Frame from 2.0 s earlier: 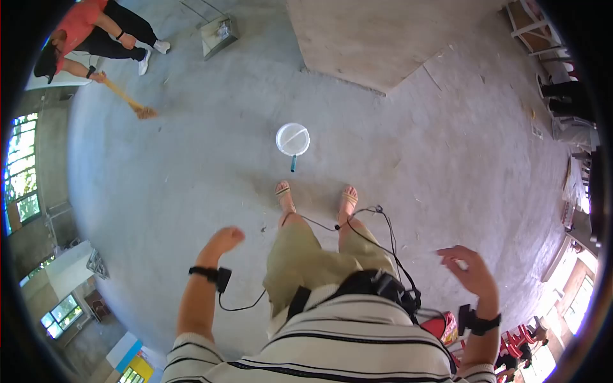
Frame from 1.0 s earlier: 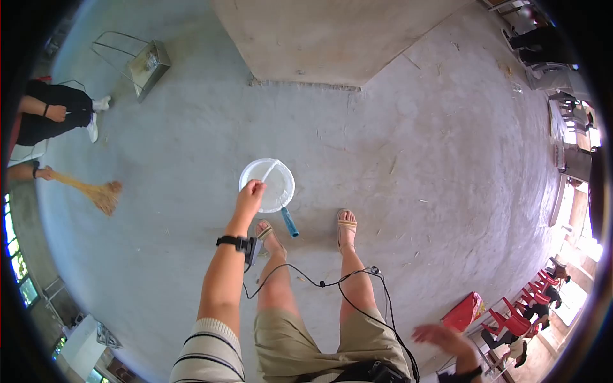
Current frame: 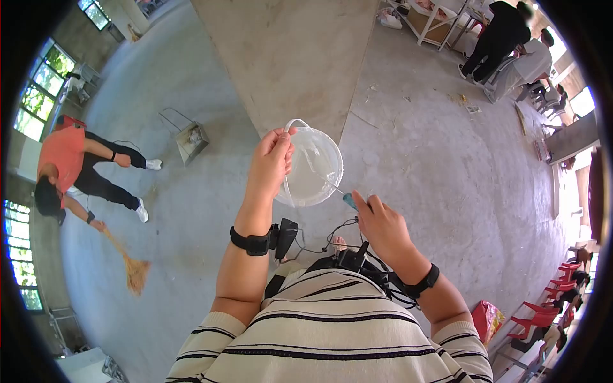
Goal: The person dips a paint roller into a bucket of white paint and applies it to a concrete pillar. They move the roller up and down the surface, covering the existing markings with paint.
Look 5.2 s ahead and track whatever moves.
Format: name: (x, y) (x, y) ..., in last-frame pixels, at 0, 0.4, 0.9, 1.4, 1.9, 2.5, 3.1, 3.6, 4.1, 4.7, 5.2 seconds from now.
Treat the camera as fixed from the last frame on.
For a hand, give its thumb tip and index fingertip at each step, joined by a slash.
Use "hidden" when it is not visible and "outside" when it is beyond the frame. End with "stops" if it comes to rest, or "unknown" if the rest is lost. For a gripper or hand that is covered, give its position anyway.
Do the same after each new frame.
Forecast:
white plastic paint bucket: (308, 167) (310, 168) (313, 168) (314, 169) (315, 172) (299, 192) (318, 204) (319, 188) (328, 187) stops
paint roller with blue handle: (334, 187) (357, 187) (362, 176) (365, 177) (369, 172) (358, 180) (363, 190) (370, 181) (378, 177) (384, 177) (383, 185)
left hand: (286, 133)/(296, 135) (292, 136)/(304, 136) (289, 134)/(302, 132) (293, 136)/(308, 131) (290, 132)/(304, 130) (285, 164)/(298, 154) (295, 182)/(306, 171) (297, 168)/(307, 158) (305, 164)/(316, 156) (311, 163)/(322, 154) (313, 163)/(323, 155)
right hand: (365, 220)/(360, 198) (389, 225)/(391, 207) (400, 218)/(398, 197) (400, 218)/(399, 199) (402, 225)/(403, 203) (405, 215)/(402, 196) (407, 212)/(403, 195) (410, 209)/(409, 194) (412, 212)/(411, 196) (415, 216)/(408, 204) (421, 215)/(420, 199)

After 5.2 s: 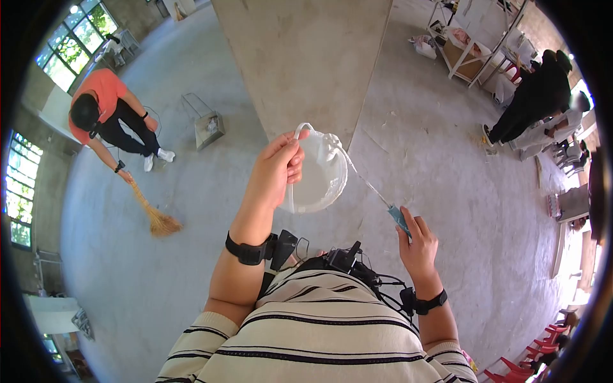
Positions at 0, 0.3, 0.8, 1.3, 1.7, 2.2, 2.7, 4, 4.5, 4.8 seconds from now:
white plastic paint bucket: (312, 172) (315, 176) (316, 176) (316, 175) (314, 174) (299, 158) (258, 124) (285, 115) (281, 120) (263, 127)
paint roller with blue handle: (366, 182) (368, 183) (367, 182) (364, 185) (363, 183) (359, 179) (337, 157) (343, 143) (372, 74) outside
left hand: (296, 140)/(310, 137) (298, 142)/(311, 138) (300, 142)/(312, 140) (298, 142)/(310, 140) (292, 141)/(306, 136) (289, 130)/(303, 127) (258, 95)/(273, 94) (273, 87)/(285, 87) (265, 100)/(274, 97) (247, 108)/(255, 103)
right hand: (403, 227)/(405, 209) (398, 230)/(402, 211) (394, 233)/(390, 221) (399, 231)/(402, 214) (399, 230)/(404, 214) (387, 230)/(393, 216) (360, 217)/(370, 202) (368, 194)/(375, 180) (385, 137)/(386, 131) (422, 23)/(419, 18)

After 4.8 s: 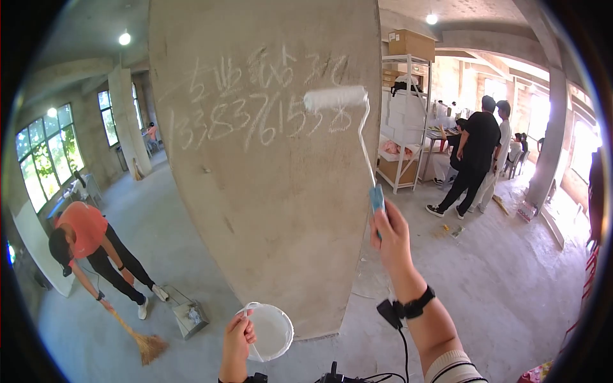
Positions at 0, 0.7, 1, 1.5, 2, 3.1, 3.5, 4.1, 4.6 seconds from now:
white plastic paint bucket: (265, 332) (257, 345) (255, 348) (248, 353) (250, 352) (251, 351) (252, 350) (259, 341) (256, 346)
paint roller with blue handle: (365, 151) (353, 227) (351, 219) (336, 162) (339, 238) (350, 269) (356, 222) (353, 272) (349, 278)
left hand: (246, 318)/(251, 312) (236, 336)/(241, 331) (233, 338)/(238, 333) (227, 344)/(233, 338) (226, 344)/(232, 338) (228, 344)/(234, 339) (230, 343)/(236, 338) (236, 334)/(242, 330) (235, 339)/(241, 333)
right hand: (375, 211)/(370, 202) (361, 274)/(365, 255) (365, 273)/(369, 251) (344, 221)/(349, 197) (344, 282)/(348, 264) (354, 304)/(358, 291) (361, 269)/(365, 253) (359, 307)/(361, 295) (358, 311)/(361, 300)

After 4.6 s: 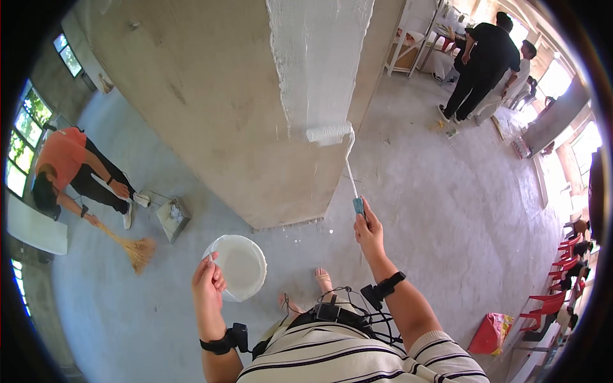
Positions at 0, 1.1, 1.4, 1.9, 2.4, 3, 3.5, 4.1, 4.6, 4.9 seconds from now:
white plastic paint bucket: (236, 268) (238, 266) (238, 271) (237, 277) (237, 277) (244, 275) (237, 279) (227, 286) stops
paint roller with blue handle: (349, 169) (358, 141) (366, 168) (406, 36) hidden (388, 99) (371, 61) hidden (338, 102) (331, 124)
left hand: (210, 264)/(216, 254) (210, 260)/(216, 252) (210, 262)/(216, 254) (209, 266)/(215, 258) (210, 266)/(216, 257) (215, 263)/(221, 256) (207, 269)/(213, 260) (199, 275)/(204, 267) stops
right hand: (358, 215)/(362, 199) (366, 197)/(371, 177) (377, 220)/(381, 199) (413, 121)/(418, 94) (459, 6)/outside (393, 169)/(399, 145) (381, 145)/(395, 107) outside (346, 177)/(357, 145) (340, 195)/(352, 164)

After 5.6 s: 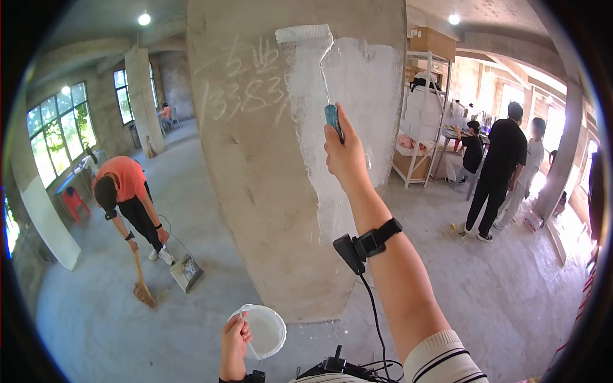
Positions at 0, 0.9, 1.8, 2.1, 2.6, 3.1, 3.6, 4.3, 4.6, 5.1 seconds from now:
white plastic paint bucket: (260, 332) (256, 333) (251, 336) (251, 337) (245, 336) (246, 335) (240, 335) (228, 333) stops
paint roller with blue handle: (324, 79) (327, 244) (306, 132) (305, 173) (320, 243) (313, 224) (280, 102) (294, 216) (317, 178) (315, 80)
left hand: (241, 320)/(246, 316) (237, 322)/(242, 317) (232, 325)/(237, 319) (231, 326)/(236, 322) (229, 327)/(234, 321) (228, 327)/(233, 322) (222, 327)/(226, 322) (211, 323)/(217, 319) stops
right hand: (328, 134)/(337, 114) (330, 285)/(337, 270) (308, 190)/(315, 172) (307, 223)/(313, 206) (324, 283)/(328, 271) (318, 266)/(323, 260) (281, 156)/(283, 157) (295, 260)/(296, 261) (317, 228)/(312, 227) (321, 129)/(317, 129)

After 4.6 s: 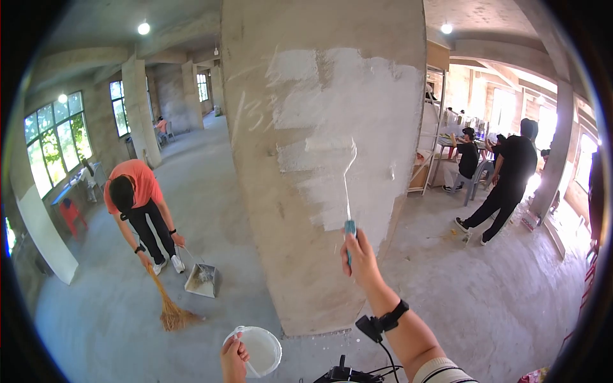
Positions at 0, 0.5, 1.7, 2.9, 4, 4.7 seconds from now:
white plastic paint bucket: (255, 351) (255, 350) (268, 351) (278, 346) (298, 341) (302, 339)
paint roller with blue handle: (346, 187) (351, 91) (337, 287) (347, 288) (387, 216) (391, 262)
left hand: (236, 340)/(241, 336) (237, 340)/(242, 336) (250, 342)/(255, 338) (259, 340)/(264, 335) (276, 332)/(283, 329) unknown
right hand: (349, 235)/(342, 235) (358, 138)/(350, 139) (345, 312)/(341, 317) (354, 314)/(350, 321) (394, 251)/(385, 259) (400, 289)/(392, 298)

